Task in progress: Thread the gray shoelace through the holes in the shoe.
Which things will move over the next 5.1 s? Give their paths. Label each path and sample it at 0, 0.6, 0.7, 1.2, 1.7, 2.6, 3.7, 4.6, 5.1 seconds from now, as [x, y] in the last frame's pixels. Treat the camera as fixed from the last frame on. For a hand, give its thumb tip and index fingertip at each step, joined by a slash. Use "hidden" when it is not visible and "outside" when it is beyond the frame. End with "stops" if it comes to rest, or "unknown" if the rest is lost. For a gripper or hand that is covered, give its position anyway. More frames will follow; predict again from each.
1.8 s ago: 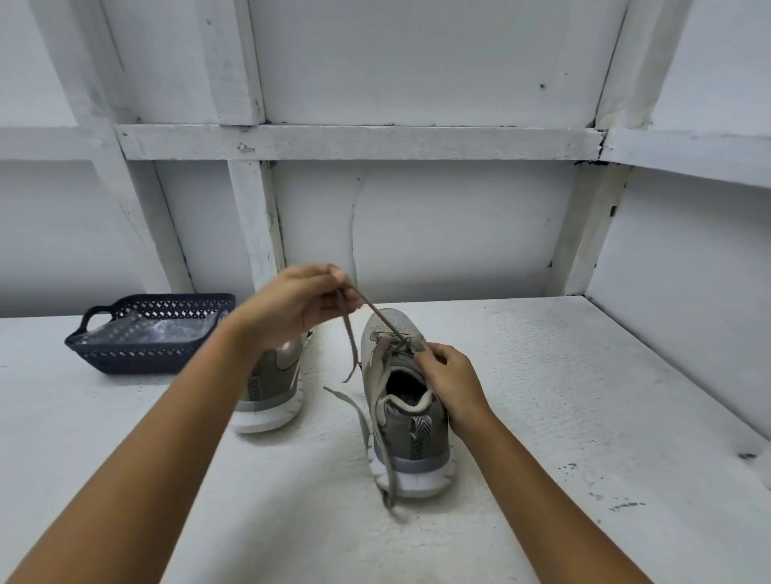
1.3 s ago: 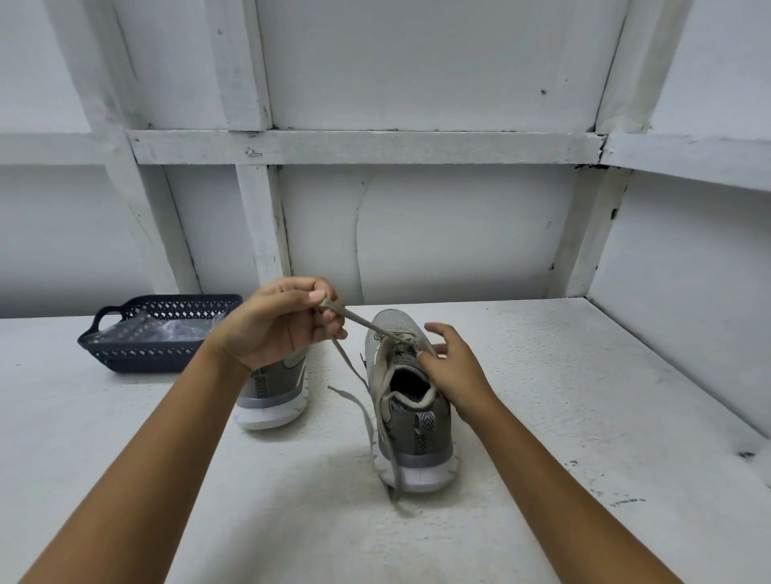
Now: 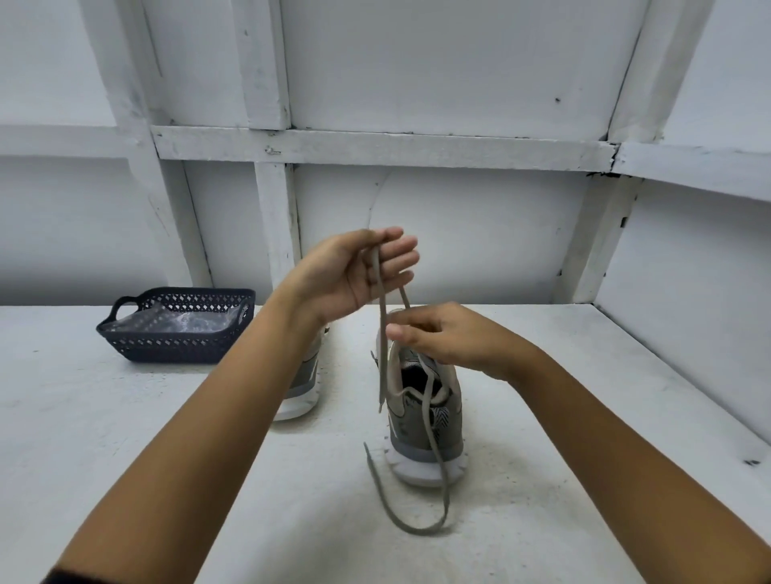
gray shoelace: [404, 349] [419, 341] [417, 340] [425, 366] [423, 362] [425, 366] [424, 372] [421, 349] [418, 374]
left hand: [388, 235]/[404, 232] [393, 303]/[405, 310] [383, 308]/[399, 310] [368, 312]/[373, 305] [384, 330]/[383, 324] [390, 325]/[391, 320] [400, 333]/[405, 330] [396, 330]/[407, 346] [390, 329]/[406, 345]
right hand: [383, 325]/[373, 327] [408, 259]/[402, 273] [407, 261]/[401, 274] [398, 321]/[416, 342] [408, 348]/[402, 353] [407, 346]/[401, 355] [408, 345]/[397, 356] [467, 282]/[471, 281] [398, 331]/[403, 345]

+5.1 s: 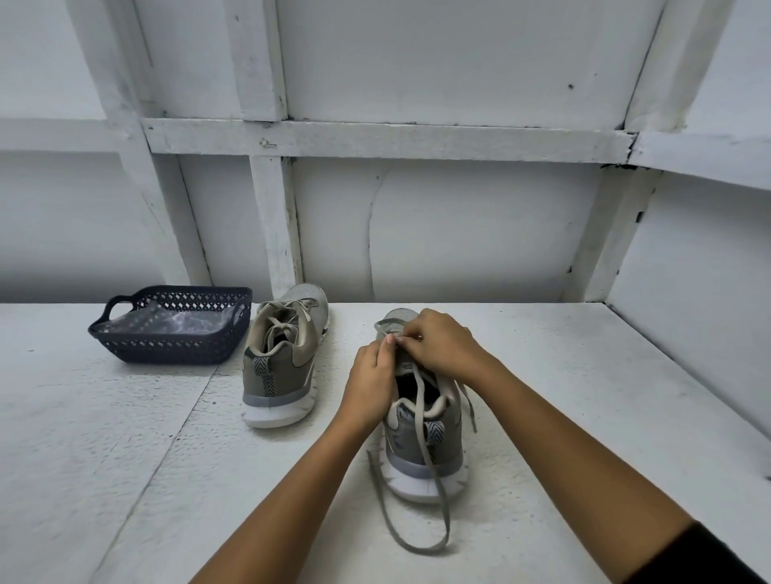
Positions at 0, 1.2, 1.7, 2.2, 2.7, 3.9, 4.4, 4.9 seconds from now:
gray shoelace: [418, 379] [421, 386] [420, 360] [419, 358] [419, 359] [408, 386] stops
left hand: [389, 332]/[406, 348] [388, 331]/[404, 345] [405, 293]/[420, 312] [390, 255]/[404, 264] [395, 256]/[395, 282] [418, 350]/[432, 349] [420, 348]/[433, 346] [416, 343]/[425, 337]
right hand: [397, 334]/[403, 348] [411, 358]/[414, 370] [438, 233]/[432, 233] [424, 275]/[395, 291] [428, 310]/[422, 311] [435, 339]/[438, 334] [433, 338]/[437, 335] [430, 340]/[427, 344]

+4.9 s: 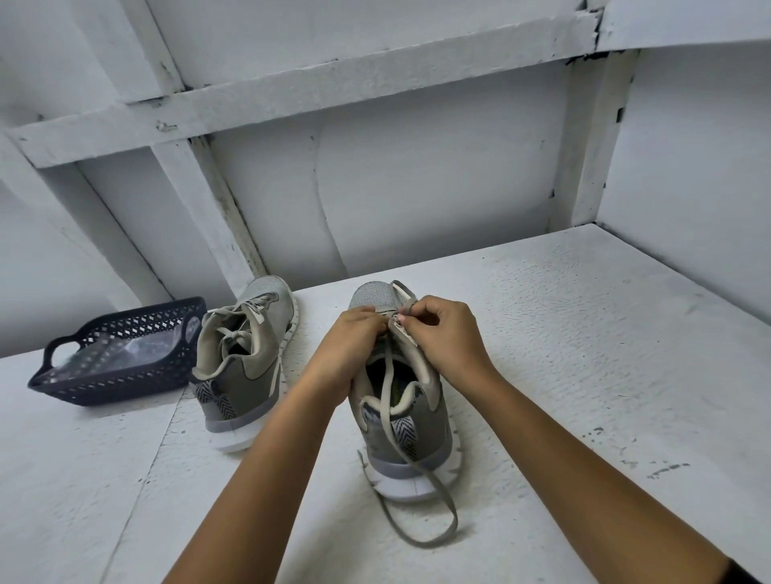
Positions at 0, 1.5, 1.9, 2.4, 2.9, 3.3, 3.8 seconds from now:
gray shoelace: [388, 373] [399, 372] [376, 373] [390, 376] [396, 382] [367, 363] [372, 349]
left hand: [384, 322]/[394, 312] [386, 311]/[377, 320] [325, 320]/[331, 339] [347, 374]/[400, 371] [341, 322]/[335, 342] [295, 269]/[295, 255] [320, 304]/[350, 307]
right hand: [400, 314]/[397, 319] [401, 308]/[396, 333] [403, 306]/[395, 321] [416, 315]/[395, 338] [418, 325]/[387, 355] [304, 289]/[309, 324] [343, 192]/[327, 219]

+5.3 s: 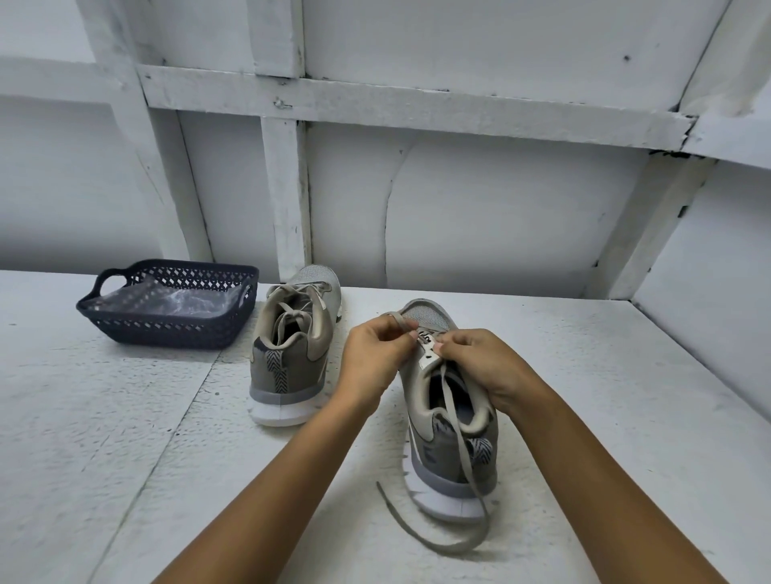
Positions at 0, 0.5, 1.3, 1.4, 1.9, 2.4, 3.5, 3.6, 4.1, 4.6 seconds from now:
gray shoelace: [443, 379] [444, 382] [445, 387] [445, 388] [443, 389] [438, 390] [434, 394] [432, 392] [462, 383] [466, 367]
left hand: [414, 333]/[421, 329] [410, 333]/[417, 329] [414, 334]/[425, 329] [415, 333]/[427, 330] [417, 333]/[430, 332] [426, 338]/[428, 355] [421, 332]/[436, 344] [416, 335]/[439, 345] [412, 332]/[431, 335] [453, 307]/[470, 338]
right hand: [429, 346]/[426, 352] [430, 346]/[423, 351] [432, 346]/[424, 353] [431, 347]/[423, 353] [439, 337]/[421, 352] [444, 331]/[440, 338] [434, 338]/[438, 335] [422, 343]/[427, 342] [504, 365]/[514, 386] [474, 264]/[473, 265]

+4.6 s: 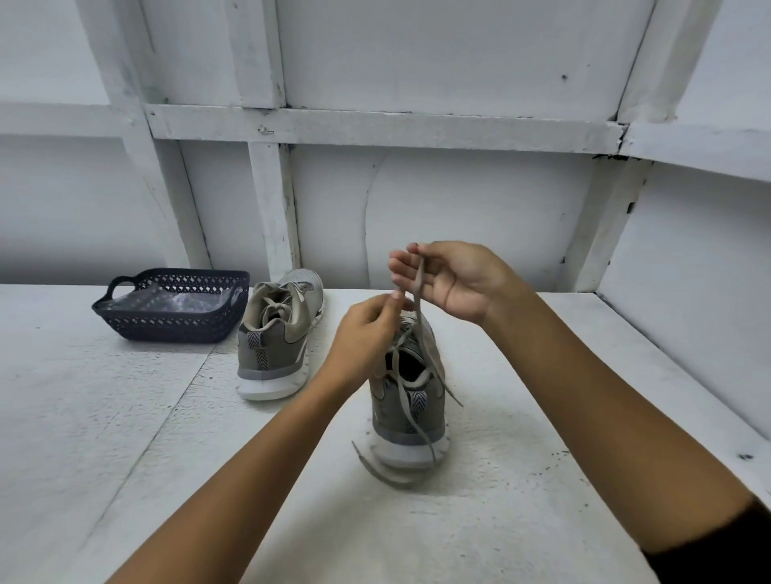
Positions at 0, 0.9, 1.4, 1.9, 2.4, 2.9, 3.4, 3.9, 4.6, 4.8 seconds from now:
gray shoelace: [412, 337] [402, 345] [399, 387] [394, 370] [395, 367] [396, 367] [395, 368] [400, 371] [401, 331] [405, 353]
left hand: [400, 288]/[416, 314] [402, 245]/[413, 258] [431, 322]/[418, 339] [416, 329]/[424, 336] [415, 329]/[420, 344] [417, 327]/[420, 343] [419, 328]/[421, 342] [413, 333]/[413, 340] [283, 259]/[292, 266] [394, 308]/[389, 298]
right hand: [416, 251]/[410, 251] [419, 324]/[407, 317] [436, 313]/[433, 307] [430, 320]/[430, 316] [430, 321]/[431, 321] [439, 315]/[437, 319] [426, 322]/[422, 325] [421, 318]/[415, 333] [422, 319]/[416, 324] [421, 318]/[416, 324]

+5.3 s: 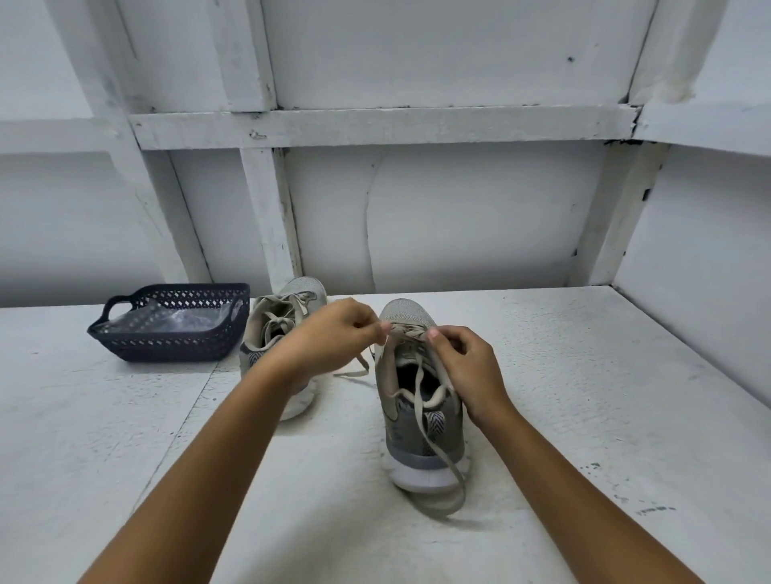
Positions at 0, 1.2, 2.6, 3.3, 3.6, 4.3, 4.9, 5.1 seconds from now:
gray shoelace: [417, 367] [397, 388] [428, 377] [430, 381] [431, 382] [421, 364] [415, 362] [414, 371]
left hand: [391, 318]/[384, 343] [369, 277]/[381, 277] [374, 326]/[378, 320] [394, 327]/[389, 322] [395, 330]/[397, 332] [399, 334]/[381, 329] [386, 331]/[378, 331] [386, 330]/[378, 332]
right hand: [431, 328]/[429, 328] [365, 343]/[375, 371] [397, 335]/[415, 359] [403, 332]/[407, 358] [405, 341]/[406, 362] [431, 313]/[426, 320] [415, 335]/[414, 335] [396, 342]/[402, 340]

